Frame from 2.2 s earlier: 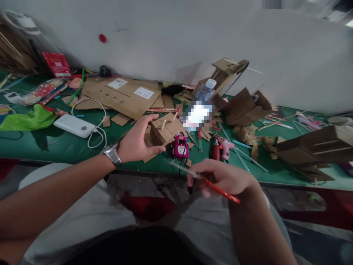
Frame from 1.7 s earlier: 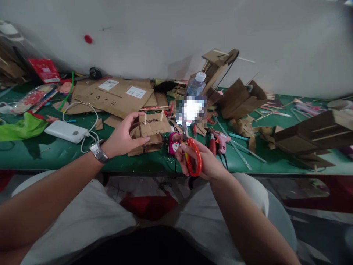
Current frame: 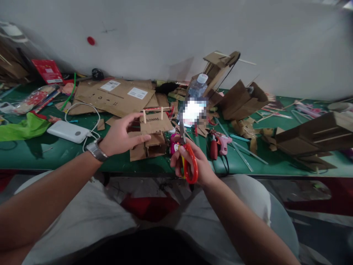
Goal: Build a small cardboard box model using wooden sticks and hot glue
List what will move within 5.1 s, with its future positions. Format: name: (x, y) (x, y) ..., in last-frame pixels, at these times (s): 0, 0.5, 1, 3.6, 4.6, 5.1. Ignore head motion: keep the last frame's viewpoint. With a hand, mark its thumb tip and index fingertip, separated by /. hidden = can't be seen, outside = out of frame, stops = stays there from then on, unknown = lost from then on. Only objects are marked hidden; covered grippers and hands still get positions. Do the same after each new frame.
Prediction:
cardboard box model with wooden sticks: (151, 134) (142, 127) (148, 123) hidden (127, 186) (126, 185)
scissors with red and yellow handles: (186, 152) (185, 154) (182, 161) (183, 154) (184, 157) (184, 158)
left hand: (151, 138)/(146, 116) (134, 116)/(133, 107) (148, 138)/(138, 107) unknown
right hand: (177, 146)/(172, 138) (178, 157)/(173, 146) (177, 161)/(166, 150) (180, 163)/(176, 146) (185, 168)/(175, 148) (187, 162)/(176, 149)

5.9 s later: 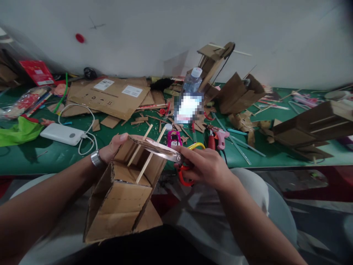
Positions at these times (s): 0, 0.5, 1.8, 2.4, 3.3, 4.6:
cardboard box model with wooden sticks: (126, 188) (131, 188) (135, 187) (137, 183) hidden (143, 132)
scissors with red and yellow handles: (178, 158) (178, 159) (176, 160) (184, 150) (190, 141) (209, 146)
left hand: (128, 133)/(152, 145) (132, 136)/(157, 146) (137, 139)/(154, 147) (137, 137)/(157, 145) unknown
right hand: (183, 161)/(172, 148) (182, 163)/(172, 149) (182, 165)/(170, 150) (180, 155)/(175, 143) (180, 142)/(181, 131) (203, 143)/(208, 146)

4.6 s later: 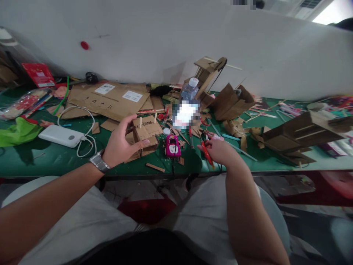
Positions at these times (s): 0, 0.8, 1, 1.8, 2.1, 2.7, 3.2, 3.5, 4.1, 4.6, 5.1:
cardboard box model with wooden sticks: (143, 135) (141, 134) (141, 135) (141, 135) (140, 138) (136, 145) (137, 142) (139, 144) (145, 147) (145, 147) (147, 145)
scissors with red and yellow handles: (205, 150) (193, 152) stops
pink hot glue gun: (217, 138) (218, 141) (222, 139) (227, 132) hidden hidden hidden hidden hidden (172, 158) (154, 155)
left hand: (149, 141)/(138, 116) (147, 139)/(135, 115) (146, 139)/(135, 116) (150, 140)/(135, 118) (153, 144)/(134, 117) (143, 147)/(149, 120) (143, 133)/(138, 118) (141, 134)/(139, 119) (147, 146)/(146, 125) (150, 145)/(145, 123) (153, 148)/(147, 124)
right hand: (199, 147)/(204, 150) (210, 143)/(215, 145) (213, 139)/(217, 137) (219, 129)/(218, 133) (206, 139)/(202, 141) (178, 149)/(173, 139) (176, 162)/(177, 149) (178, 160)/(178, 149) (176, 150)/(173, 143) (171, 156)/(164, 142) (166, 158)/(160, 145)

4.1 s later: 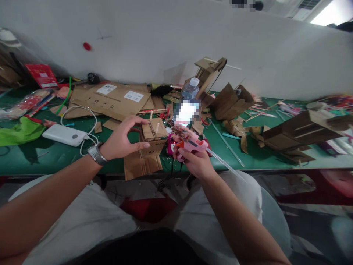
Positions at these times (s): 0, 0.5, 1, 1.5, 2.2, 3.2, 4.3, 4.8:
cardboard box model with wooden sticks: (148, 145) (148, 145) (150, 143) (148, 145) (149, 137) (144, 125) (150, 135) (150, 135)
pink hot glue gun: (190, 141) (186, 147) (180, 149) (193, 142) (198, 125) (192, 130) (196, 129) (193, 133)
left hand: (150, 144)/(148, 123) (153, 144)/(147, 122) (155, 147)/(150, 123) (155, 146)/(149, 122) (155, 143)/(147, 117) (161, 168)/(160, 131) (152, 138)/(152, 124) (152, 138)/(152, 125)
right hand: (178, 148)/(175, 141) (174, 154)/(166, 141) (169, 155)/(163, 143) (179, 151)/(171, 138) (184, 132)/(189, 133) (177, 134)/(180, 136) (182, 134)/(179, 130) (178, 140)/(170, 131)

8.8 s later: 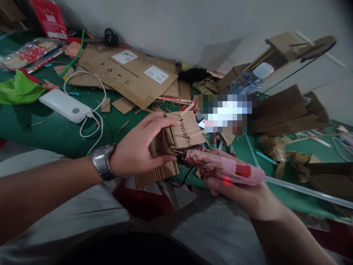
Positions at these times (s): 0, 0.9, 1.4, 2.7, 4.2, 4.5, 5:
pink hot glue gun: hidden (224, 167) (227, 167) (229, 168) (231, 169) (234, 167) (227, 165)

